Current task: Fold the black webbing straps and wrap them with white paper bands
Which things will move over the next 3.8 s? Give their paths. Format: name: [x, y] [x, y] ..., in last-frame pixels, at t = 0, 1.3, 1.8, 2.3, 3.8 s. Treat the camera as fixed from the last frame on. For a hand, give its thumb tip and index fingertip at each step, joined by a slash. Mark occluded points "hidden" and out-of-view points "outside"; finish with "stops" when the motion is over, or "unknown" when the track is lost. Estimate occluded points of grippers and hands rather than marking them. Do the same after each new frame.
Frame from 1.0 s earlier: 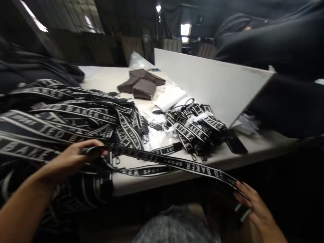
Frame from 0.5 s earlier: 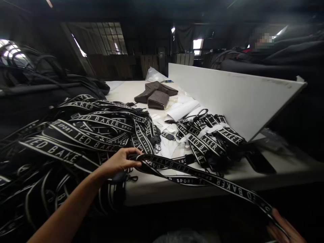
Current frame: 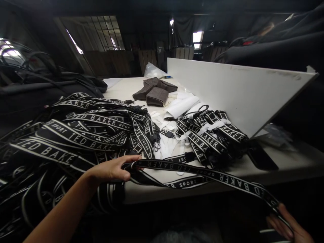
black lettered webbing strap: [202, 172] [183, 153] [180, 118] [156, 112] [147, 116]
right hand: [274, 205]/[287, 223] outside outside [204, 94]/[211, 107] [153, 123]/[157, 96]

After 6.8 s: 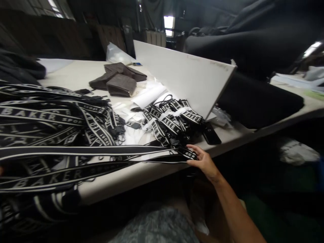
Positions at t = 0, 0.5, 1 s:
black lettered webbing strap: [96, 154] [151, 180] [148, 201]

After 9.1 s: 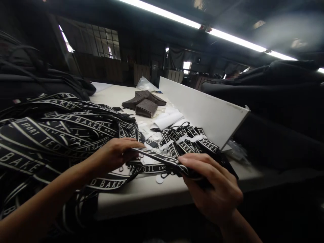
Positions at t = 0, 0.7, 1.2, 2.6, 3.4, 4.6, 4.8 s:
black lettered webbing strap: [158, 158] [140, 120] [155, 134] [133, 149] [120, 143] [146, 141] [143, 138]
left hand: [135, 152]/[145, 150] [148, 83]/[156, 74] [172, 96]/[186, 95] [139, 129]/[142, 125] [108, 117]/[104, 120] [152, 139]/[151, 137] [146, 133]/[146, 137]
right hand: [188, 172]/[184, 163] [153, 175]/[147, 154] [149, 160]/[141, 137] [134, 130]/[132, 137] [113, 146]/[116, 149] [151, 122]/[150, 128] [153, 122]/[154, 127]

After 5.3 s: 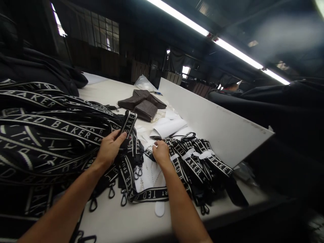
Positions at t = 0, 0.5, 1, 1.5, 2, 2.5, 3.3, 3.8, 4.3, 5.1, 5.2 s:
black lettered webbing strap: [124, 135] [120, 132] [120, 131] [117, 130] [119, 127] [138, 141] [133, 135] [144, 149] [143, 148] [138, 139] [136, 138]
white paper band: hidden hidden hidden hidden [146, 128] [146, 152] [143, 161] [144, 165] [144, 159] [145, 152] [142, 151]
left hand: [129, 134]/[129, 134] [125, 131]/[123, 133] [125, 132]/[123, 133] [123, 129]/[122, 131] [123, 129]/[124, 131] [143, 143]/[142, 143] [141, 143]/[137, 140] [141, 148]/[144, 145] [140, 148]/[143, 143] [144, 150]/[140, 145] [143, 149]/[139, 144]
right hand: [154, 145]/[153, 143] [147, 140]/[146, 141] [149, 137]/[149, 140] [145, 138]/[144, 137] [153, 112]/[151, 116] [144, 139]/[146, 142] [141, 143]/[139, 145] [149, 145]/[149, 148] [147, 144]/[151, 150] [145, 144]/[145, 146] [143, 144]/[143, 146]

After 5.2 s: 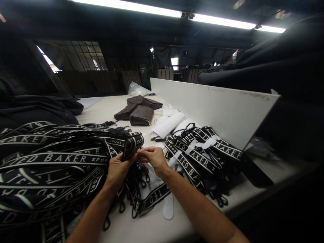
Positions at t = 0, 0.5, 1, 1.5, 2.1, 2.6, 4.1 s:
black lettered webbing strap: [130, 147] [133, 150] [131, 147] [89, 149] [109, 145] [139, 156] [134, 154]
white paper band: [139, 159] [142, 167] [140, 156] [117, 145] [130, 153] [133, 150] [143, 154]
left hand: [140, 156]/[137, 152] [140, 157]/[137, 155] [141, 156]/[138, 154] [105, 145]/[101, 148] [123, 147]/[120, 149] [142, 160]/[145, 168] [136, 154]/[136, 149]
right hand: [136, 152]/[139, 153] [138, 154]/[139, 156] [138, 154]/[140, 158] [181, 127]/[181, 128] [135, 154]/[137, 159] [140, 154]/[146, 158] [143, 149]/[141, 150]

